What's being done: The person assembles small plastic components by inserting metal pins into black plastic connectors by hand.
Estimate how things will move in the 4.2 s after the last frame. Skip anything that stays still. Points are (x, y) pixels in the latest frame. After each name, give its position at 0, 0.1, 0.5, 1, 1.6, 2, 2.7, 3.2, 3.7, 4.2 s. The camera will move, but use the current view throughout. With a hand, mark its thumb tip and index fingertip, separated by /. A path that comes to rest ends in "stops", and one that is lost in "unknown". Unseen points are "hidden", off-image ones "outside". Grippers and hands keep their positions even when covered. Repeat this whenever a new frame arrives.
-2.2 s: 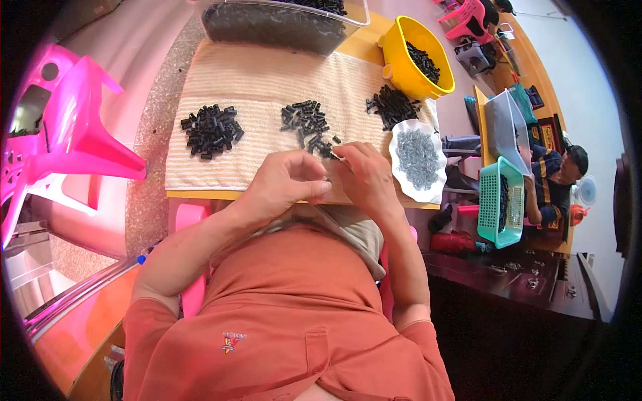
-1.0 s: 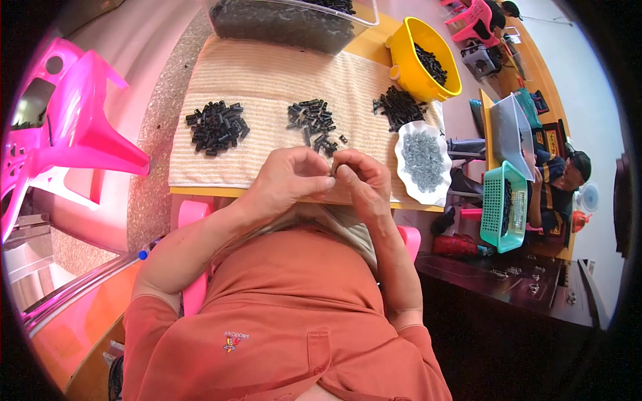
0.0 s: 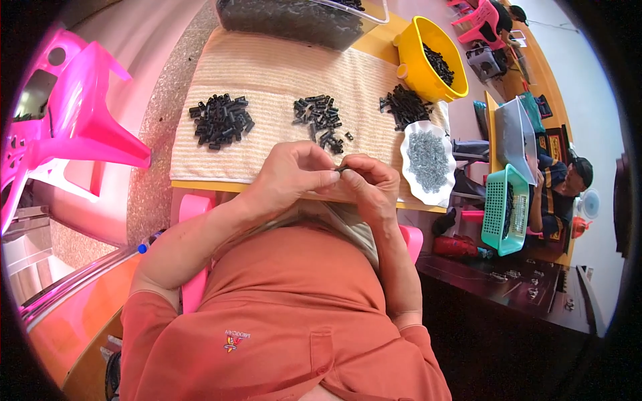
right hand: (345, 174)/(346, 162) (344, 175)/(346, 163) (343, 177)/(345, 168) (343, 183)/(342, 173) (341, 188)/(336, 179) (337, 187)/(340, 160) (331, 179)/(346, 161) (328, 180)/(339, 168) (332, 184)/(342, 166) (332, 188)/(340, 170)

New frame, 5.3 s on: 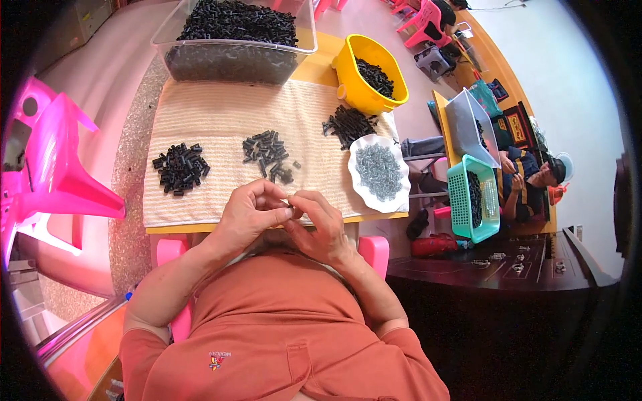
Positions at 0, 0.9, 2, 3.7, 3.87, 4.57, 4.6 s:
small black plastic connector: (292, 207) (381, 152) hidden hidden hidden hidden hidden
left hand: (289, 211)/(285, 199) (287, 204)/(280, 198) (284, 200)/(280, 195) (265, 178)/(262, 177) (265, 178)/(262, 177) (269, 182)/(268, 178) (270, 182)/(268, 179)
right hand: (287, 217)/(292, 199) (370, 158)/(386, 143) (310, 169)/(308, 156) (281, 178)/(285, 171) (283, 177)/(285, 167) (284, 186)/(284, 178) (284, 186)/(285, 178)

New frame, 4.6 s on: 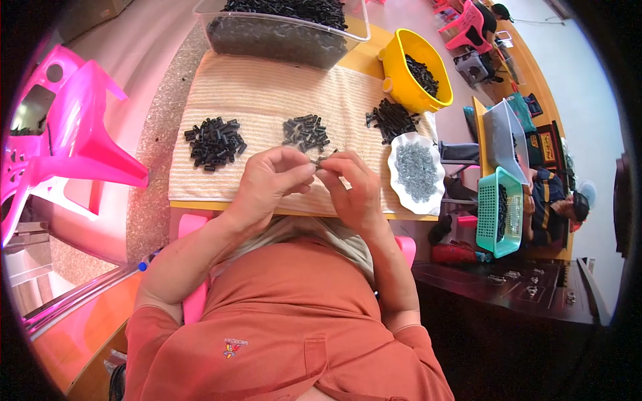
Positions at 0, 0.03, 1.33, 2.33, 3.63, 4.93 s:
small black plastic connector: (318, 165) (319, 166) (320, 181) hidden hidden (325, 190)
left hand: (309, 167)/(307, 163) (309, 168)/(307, 164) (316, 181)/(316, 174) (323, 193)/(320, 182) (324, 191)/(320, 185) (320, 192)/(317, 177)
right hand: (323, 174)/(325, 165) (324, 173)/(326, 165) (316, 193)/(323, 177) (317, 199)/(323, 184) (318, 201)/(326, 186) (329, 199)/(330, 186)

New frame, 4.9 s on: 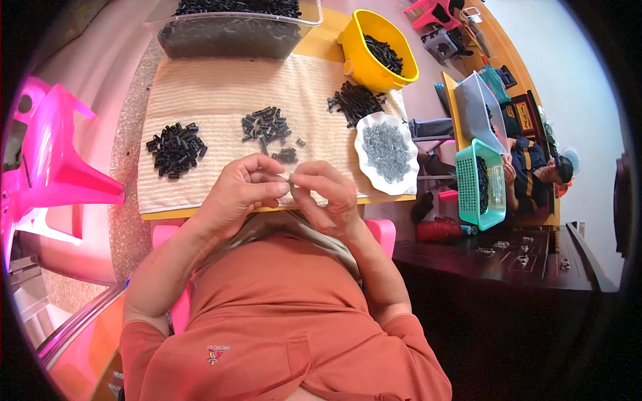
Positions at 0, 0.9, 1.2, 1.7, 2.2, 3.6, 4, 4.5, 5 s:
small black plastic connector: (300, 142) (300, 142) (300, 142) (300, 142) (300, 142) (300, 142) (305, 147) (300, 177) (299, 183)
left hand: (284, 185)/(280, 170) (290, 193)/(287, 181) (291, 194)/(286, 181) (290, 195)/(287, 185) (295, 194)/(298, 188) (294, 194)/(289, 185) stops
right hand: (296, 191)/(294, 178) (364, 177)/(375, 162) (361, 175)/(369, 162) (362, 172)/(367, 168) (333, 185)/(331, 179) (306, 144)/(304, 137) (310, 153)/(305, 143) (303, 178)/(300, 169) (302, 187)/(301, 178)

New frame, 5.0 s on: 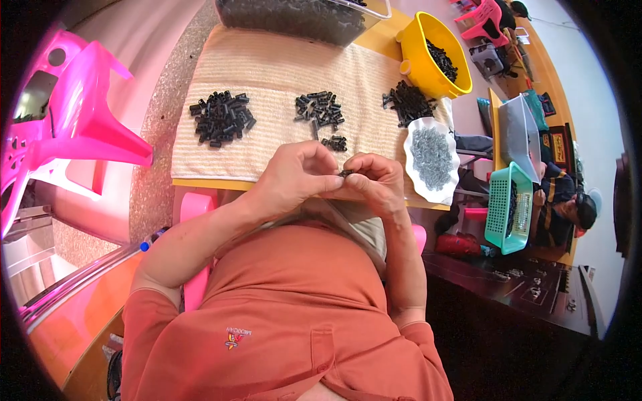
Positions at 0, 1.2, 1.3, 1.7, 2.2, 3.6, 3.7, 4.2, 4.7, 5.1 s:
left hand: (338, 181)/(334, 171) (335, 170)/(328, 156) (334, 169)/(328, 156) (335, 174)/(331, 159) (337, 173)/(332, 163) (307, 125)/(304, 125) (307, 124)/(303, 125) (307, 124)/(304, 124) (321, 139)/(316, 134) (326, 158)/(321, 145)
right hand: (346, 178)/(347, 168) (334, 178)/(347, 156) (334, 175)/(347, 156) (332, 176)/(344, 160) (340, 176)/(348, 161) (346, 151)/(348, 140) (347, 151)/(349, 140) (325, 152)/(330, 142) (329, 154)/(337, 141) (325, 166)/(330, 151)

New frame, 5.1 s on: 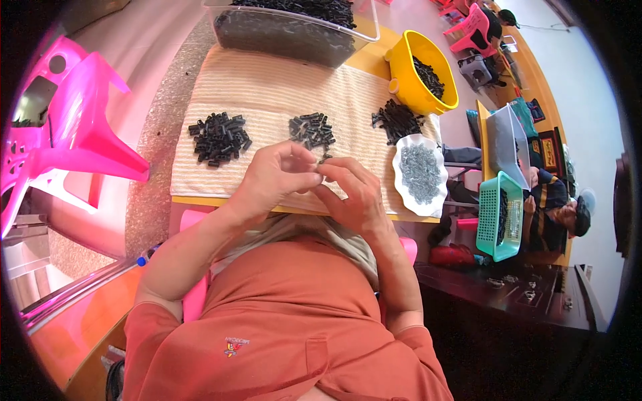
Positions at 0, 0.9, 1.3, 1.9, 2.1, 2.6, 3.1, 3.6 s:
small black plastic connector: (320, 173) hidden hidden hidden hidden hidden hidden (333, 201)
tiny metal pin: hidden hidden hidden hidden hidden (407, 188) (388, 190) (337, 202)
left hand: (318, 178)/(314, 165) (318, 176)/(317, 168) (320, 181)/(319, 174) (323, 185)/(322, 179) (324, 185)/(323, 179) (324, 188)/(323, 181) (328, 193)/(329, 187) (331, 207)/(329, 195)
right hand: (318, 185)/(322, 171) (397, 202)/(403, 193) (401, 199)/(412, 186) (397, 194)/(404, 187) (397, 193)/(403, 188) (406, 193)/(410, 186) (387, 195)/(391, 189) (340, 209)/(339, 201)

